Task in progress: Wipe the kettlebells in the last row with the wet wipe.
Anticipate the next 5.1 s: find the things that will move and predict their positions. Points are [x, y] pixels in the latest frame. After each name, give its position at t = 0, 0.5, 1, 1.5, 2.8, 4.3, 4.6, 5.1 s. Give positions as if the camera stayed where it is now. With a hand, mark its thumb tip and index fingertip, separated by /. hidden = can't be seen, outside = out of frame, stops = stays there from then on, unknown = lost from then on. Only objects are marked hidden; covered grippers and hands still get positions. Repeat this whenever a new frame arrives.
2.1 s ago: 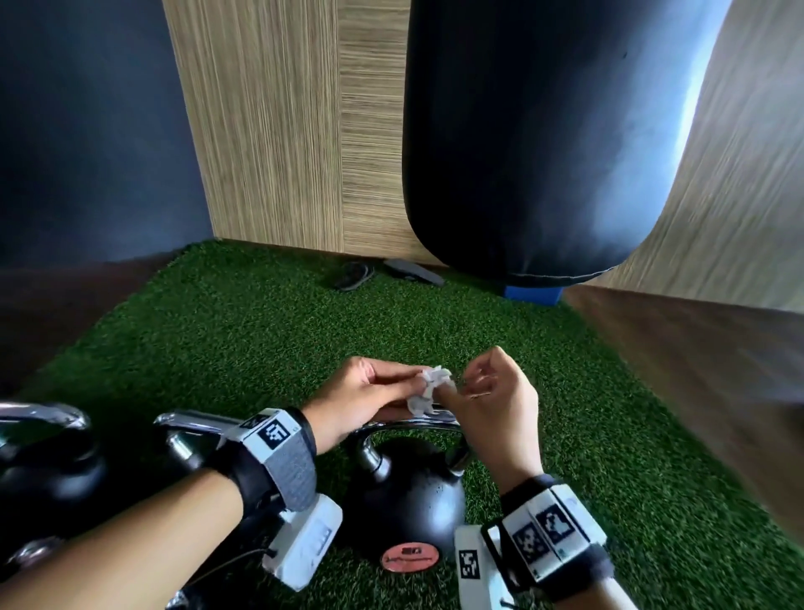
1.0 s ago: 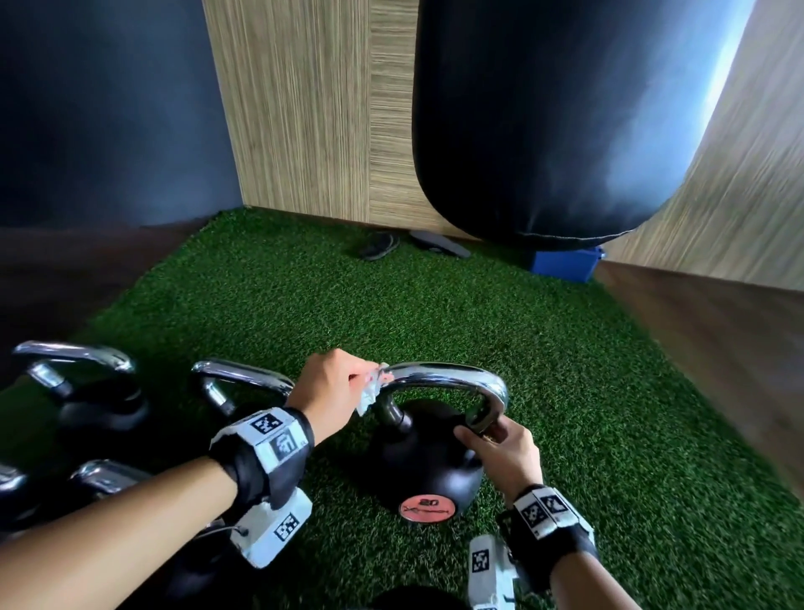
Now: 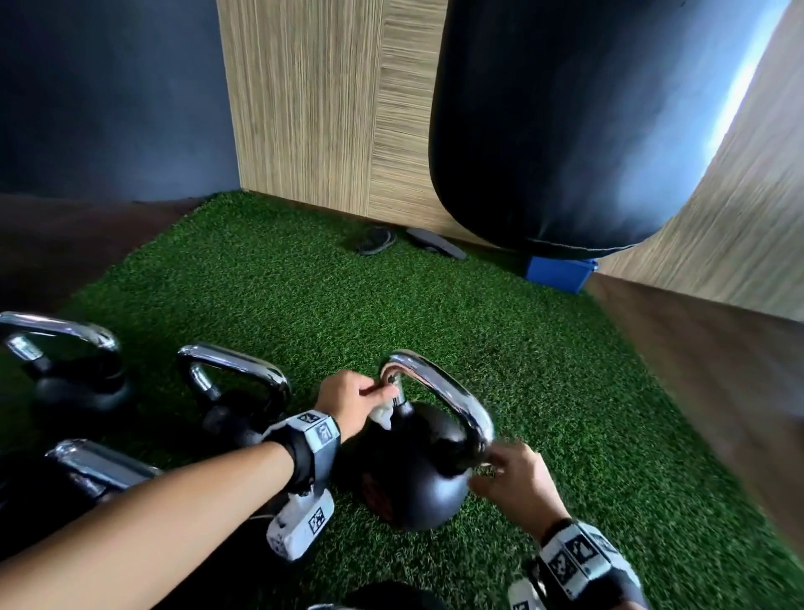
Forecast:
white wet wipe: [382, 413] [408, 392] [411, 374] [411, 381] [393, 415] [442, 398] [445, 376] [443, 379]
left hand: [397, 388]/[370, 410] [408, 389]/[401, 401] [416, 356]/[420, 358] [421, 370]/[416, 366] [393, 411]/[397, 399] [423, 487]/[419, 402] [416, 499]/[413, 430] [413, 494]/[401, 448]
right hand: [472, 486]/[465, 461] [425, 434]/[434, 397] [413, 431]/[426, 405] [414, 433]/[426, 406] [470, 384]/[454, 369] [439, 394]/[441, 400] [452, 372]/[446, 375] [445, 371]/[442, 373]

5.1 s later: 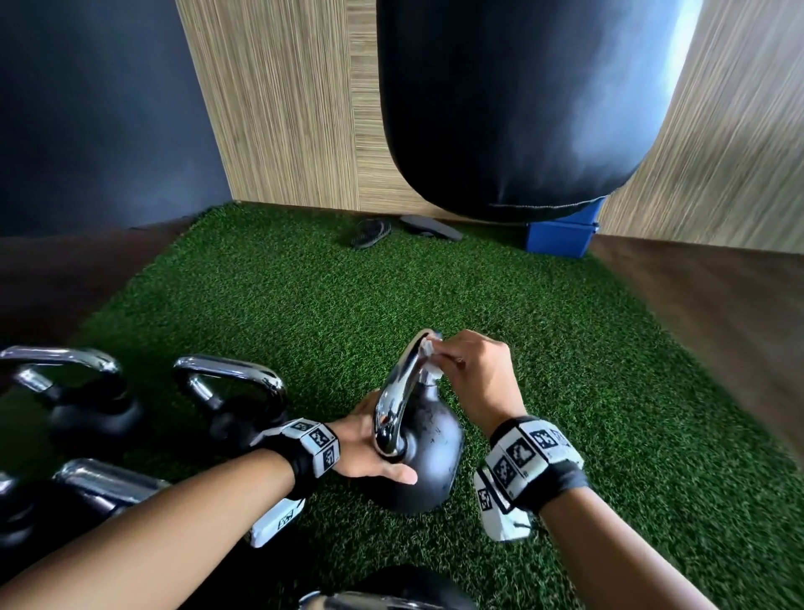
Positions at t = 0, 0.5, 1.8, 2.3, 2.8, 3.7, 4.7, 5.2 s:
white wet wipe: [430, 360] [402, 431] hidden [423, 382] [428, 368] hidden [464, 383] [463, 381]
left hand: [416, 477]/[404, 434] [420, 476]/[429, 427] [409, 484]/[390, 464] [410, 484]/[390, 465] [410, 483]/[399, 453] [409, 485]/[410, 436] [368, 395]/[409, 342] [379, 389]/[386, 357]
right hand: [429, 351]/[429, 354] [395, 439]/[415, 424] [402, 421]/[396, 423] [404, 404]/[398, 381] [413, 377]/[430, 371] [418, 371]/[431, 376] [474, 382]/[464, 372] [481, 384]/[476, 382]

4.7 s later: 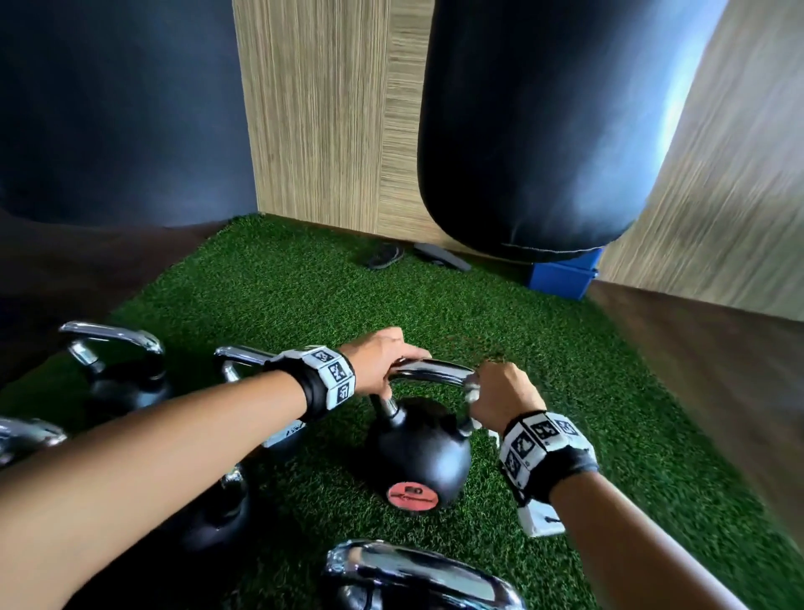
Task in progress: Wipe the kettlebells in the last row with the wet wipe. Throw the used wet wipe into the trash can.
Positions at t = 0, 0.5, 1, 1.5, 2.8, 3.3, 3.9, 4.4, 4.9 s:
white wet wipe: [471, 392] [471, 390] [471, 388] [440, 495] [515, 390] hidden hidden hidden hidden
left hand: [386, 395]/[426, 353] [397, 390]/[405, 363] [395, 354]/[420, 327] [361, 420]/[381, 412] [441, 370]/[453, 370] unknown
right hand: [480, 393]/[471, 384] [486, 395]/[481, 394] [480, 378]/[483, 383] [509, 466]/[504, 471] [523, 401]/[514, 398] unknown

